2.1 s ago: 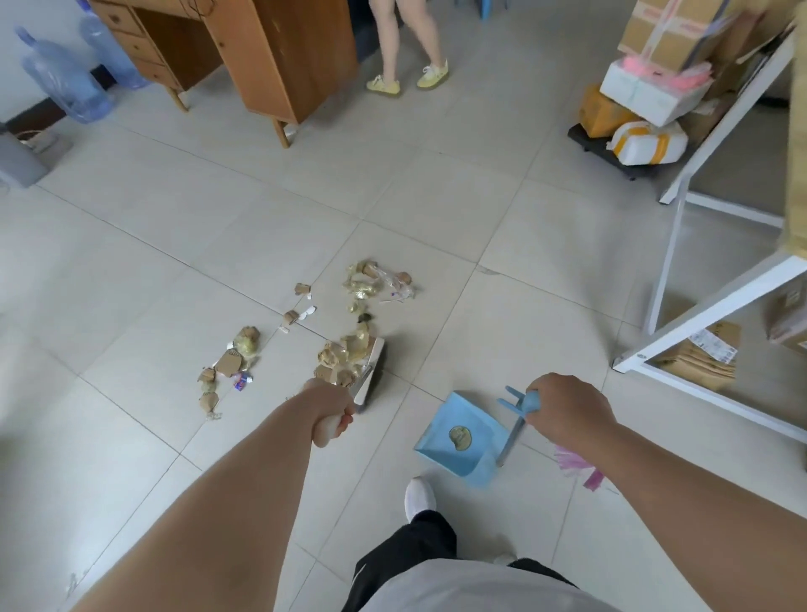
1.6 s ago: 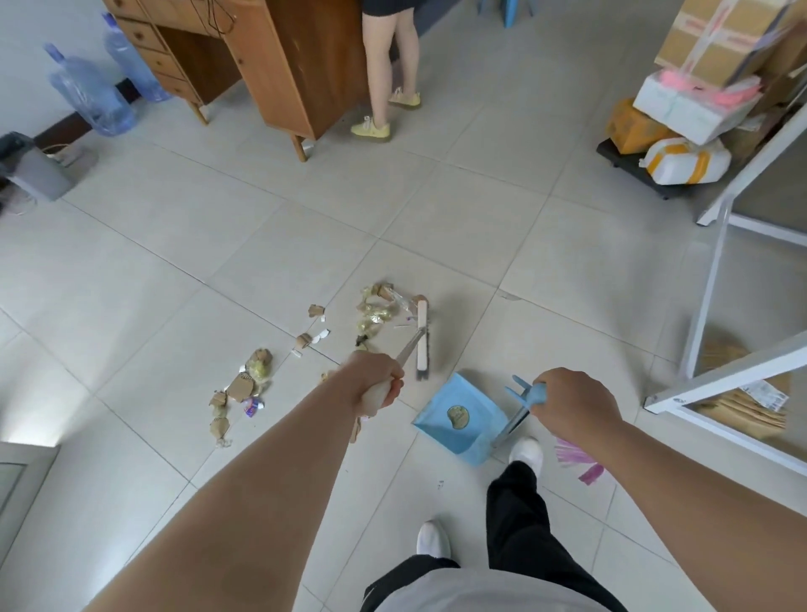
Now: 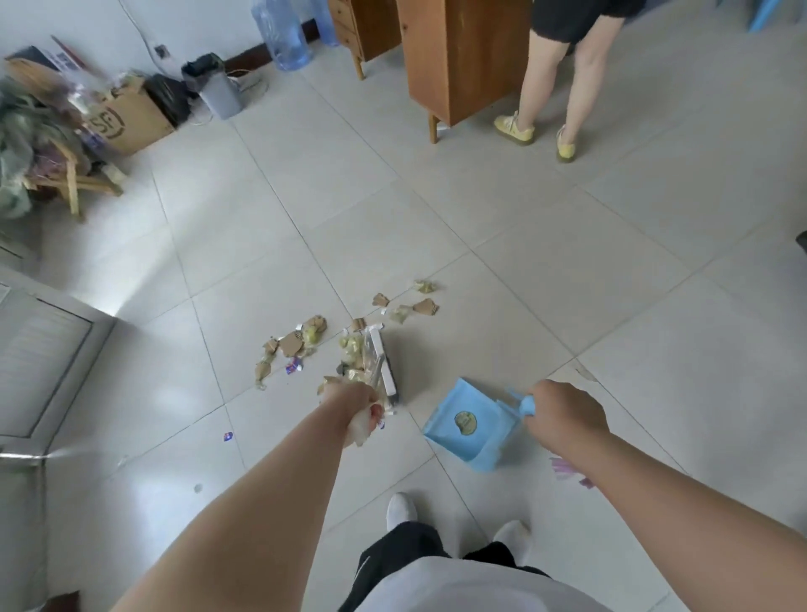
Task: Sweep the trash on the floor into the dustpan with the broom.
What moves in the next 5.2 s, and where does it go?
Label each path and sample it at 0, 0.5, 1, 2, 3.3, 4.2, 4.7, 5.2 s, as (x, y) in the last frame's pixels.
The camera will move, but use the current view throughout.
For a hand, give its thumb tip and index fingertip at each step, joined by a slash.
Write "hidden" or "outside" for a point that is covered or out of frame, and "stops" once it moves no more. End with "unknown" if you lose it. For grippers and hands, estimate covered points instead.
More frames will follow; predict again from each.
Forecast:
white long-handled broom: (381, 367) (449, 282) (418, 240) (329, 337) (288, 391) (230, 430) (109, 459) (96, 432)
blue long-handled dustpan: (470, 425) (475, 365) (439, 305) (439, 362) (419, 394) (335, 414) (239, 403) (200, 384)
pile of cardboard scraps and wrappers: (343, 351) (342, 328) (342, 328) (334, 373) (335, 365) (324, 354) stops
left hand: (374, 402)/(373, 400) (428, 317)/(427, 318) (405, 263)/(406, 266) (321, 393)/(326, 396) (292, 415)/(293, 411) (222, 472)/(226, 470) (138, 475)/(139, 463) (129, 439)/(123, 433)
right hand: (541, 410)/(539, 407) (537, 361)/(532, 357) (505, 313)/(507, 312) (489, 343)/(485, 340) (470, 354)/(464, 350) (367, 352)/(367, 348) (278, 344)/(277, 344) (243, 331)/(243, 332)

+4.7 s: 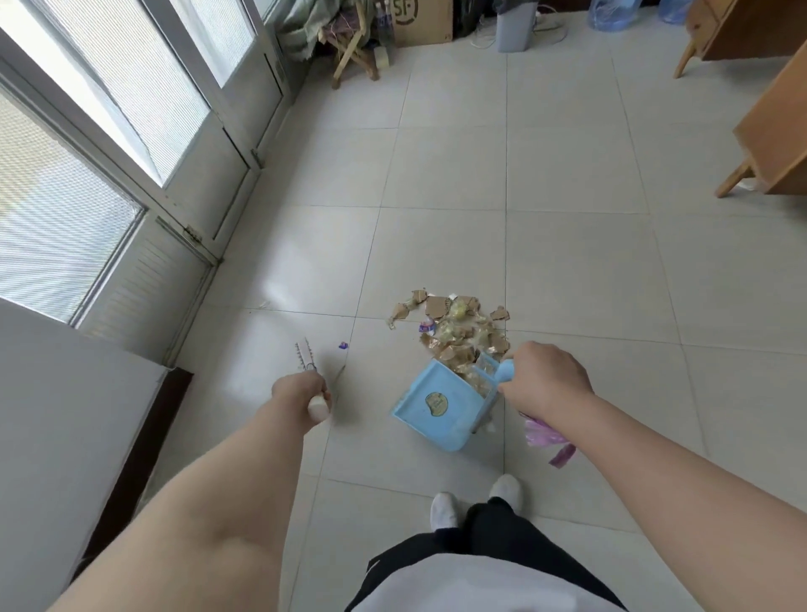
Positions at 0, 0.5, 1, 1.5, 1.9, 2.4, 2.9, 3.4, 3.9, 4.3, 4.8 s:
white long-handled broom: (308, 362) (303, 322) (372, 292) (408, 370) (394, 366) (380, 310) (416, 236) (435, 268) (441, 321) (444, 321) (469, 286)
blue long-handled dustpan: (441, 406) (415, 358) (415, 397) (463, 514) (496, 569) (470, 423) (457, 334) (449, 328) (449, 365) (473, 421) (511, 411)
pile of cardboard scraps and wrappers: (460, 333) (460, 333) (460, 333) (469, 364) (467, 361) (467, 361) (468, 334) (474, 338) (483, 364) (485, 387) (505, 394)
left hand: (319, 392)/(325, 381) (320, 345)/(321, 339) (362, 328)/(369, 328) (389, 391)/(394, 393) (381, 411)/(387, 408) (371, 343)/(377, 341) (403, 269)/(403, 263) (396, 293)/(400, 297) (403, 330)/(404, 327) (407, 322)/(408, 321) (451, 320)/(454, 318)
right hand: (515, 381)/(511, 377) (488, 341)/(483, 338) (512, 403)/(519, 394) (563, 533)/(564, 524) (590, 590)/(594, 595) (538, 446)/(544, 444) (517, 367)/(524, 369) (510, 350)/(512, 350) (507, 364)/(513, 357) (549, 418)/(549, 418) (584, 449)/(588, 447)

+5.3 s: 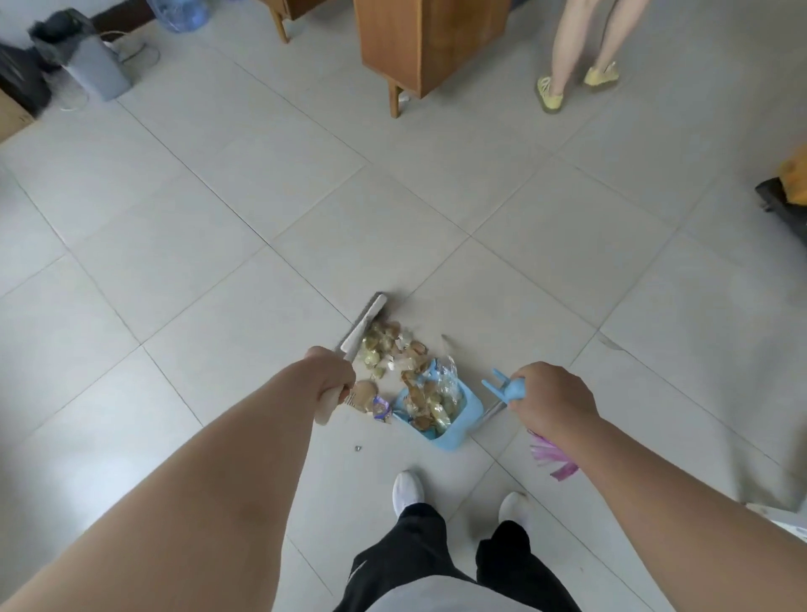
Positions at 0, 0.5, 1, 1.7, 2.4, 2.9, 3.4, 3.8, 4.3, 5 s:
white long-handled broom: (362, 328) (428, 391) (435, 426) (399, 474) (395, 516) (398, 400) (470, 390) (493, 466) (460, 423) (460, 500)
blue long-handled dustpan: (440, 410) (452, 415) (509, 474) (472, 509) (466, 532) (488, 520) (497, 474) (510, 492) (533, 512) (512, 527)
pile of cardboard scraps and wrappers: (419, 385) (429, 391) (424, 404) (428, 429) (427, 426) (448, 436) (459, 412) (461, 420) (464, 424) (454, 440)
left hand: (346, 386)/(346, 385) (373, 459)/(370, 455) (377, 505)/(376, 503) (362, 554)/(364, 552) (323, 530)/(320, 537) (377, 449)/(380, 453) (413, 434)/(412, 437) (397, 512)/(407, 495) (397, 481)/(396, 467) (399, 574)/(397, 565)
right hand: (519, 399)/(518, 389) (508, 373)/(509, 369) (559, 414)/(559, 411) (545, 457)/(540, 450) (544, 483)/(544, 486) (591, 521)/(598, 528) (589, 486)/(593, 477) (603, 465)/(605, 468) (635, 495)/(635, 502) (603, 497)/(600, 492)

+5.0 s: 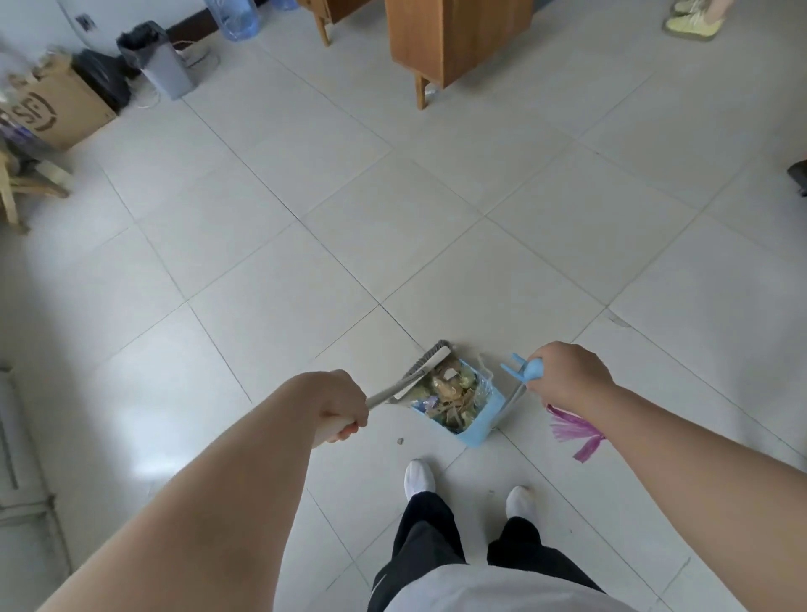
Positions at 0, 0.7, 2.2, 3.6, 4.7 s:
white long-handled broom: (415, 377) (468, 419) (512, 509) (623, 606) (564, 398)
blue long-handled dustpan: (460, 406) (502, 464) (558, 504) (723, 572) (636, 414)
pile of cardboard scraps and wrappers: (450, 394) (487, 453) (543, 495) (710, 567) (627, 408)
left hand: (356, 422)/(359, 424) (386, 473)/(390, 467) (445, 607)/(449, 595) outside (570, 471)/(578, 474)
right hand: (539, 382)/(538, 380) (562, 412)/(554, 408) (613, 443)/(606, 438) (772, 482)/(745, 477) (683, 346)/(671, 341)

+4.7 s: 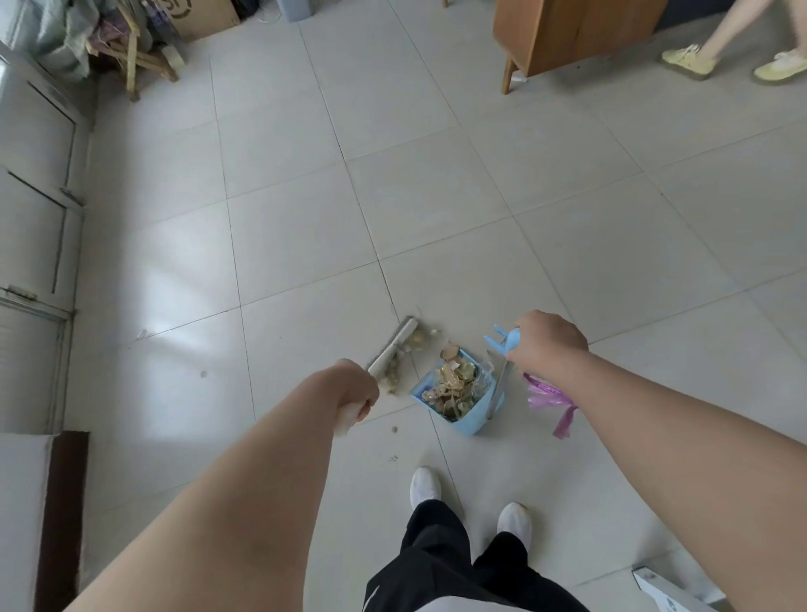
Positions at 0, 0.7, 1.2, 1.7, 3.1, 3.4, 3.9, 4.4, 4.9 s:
white long-handled broom: (393, 348) (418, 393) (392, 393) (411, 395) (420, 402) (396, 464) (376, 553) (440, 592) (393, 542)
blue long-handled dustpan: (458, 394) (456, 414) (474, 451) (458, 432) (470, 481) (478, 509) (513, 582) (501, 574) (506, 562)
pile of cardboard scraps and wrappers: (453, 385) (450, 405) (465, 439) (451, 422) (464, 470) (472, 499) (505, 571) (493, 566) (499, 553)
left hand: (365, 404)/(369, 409) (319, 425)/(346, 405) (324, 461)/(339, 441) (382, 459)/(386, 462) (378, 442)/(375, 435) (346, 517)/(344, 497) outside outside outside
right hand: (525, 351)/(522, 345) (519, 367)/(519, 361) (548, 395)/(543, 393) (521, 405)/(518, 395) (554, 454)/(545, 437) (557, 467)/(546, 453) (571, 504)/(554, 490) (567, 509)/(552, 495) (569, 505)/(561, 492)

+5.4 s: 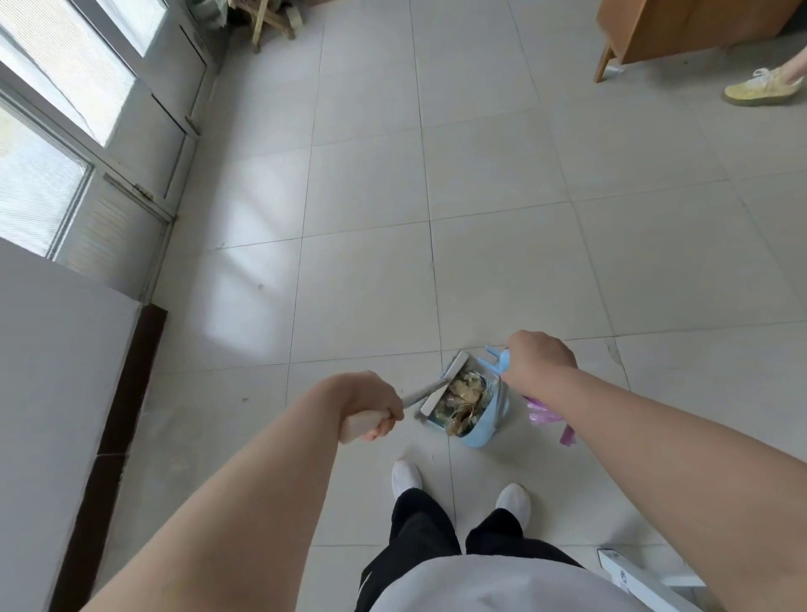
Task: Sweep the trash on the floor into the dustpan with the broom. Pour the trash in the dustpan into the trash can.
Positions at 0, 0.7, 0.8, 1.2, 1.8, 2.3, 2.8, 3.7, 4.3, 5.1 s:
white long-handled broom: (439, 386) (442, 346) (426, 327) (342, 243) (319, 145) (337, 50) (310, 4) outside outside outside
blue long-handled dustpan: (468, 406) (467, 372) (453, 355) (374, 277) (347, 183) (358, 88) (331, 41) outside outside outside
pile of cardboard scraps and wrappers: (463, 400) (461, 365) (447, 349) (369, 273) (343, 179) (355, 85) (329, 38) outside outside outside
left hand: (393, 418)/(395, 416) (397, 363)/(398, 360) (383, 342)/(383, 342) (310, 253)/(308, 252) (300, 152)/(297, 147) (315, 59)/(314, 59) (291, 10)/(291, 7) outside outside outside
right hand: (518, 370)/(515, 362) (513, 333)/(508, 327) (493, 313)/(492, 307) (415, 233)/(416, 229) (383, 137)/(385, 136) (388, 49)/(388, 48) (362, 1)/(363, 2) outside outside outside

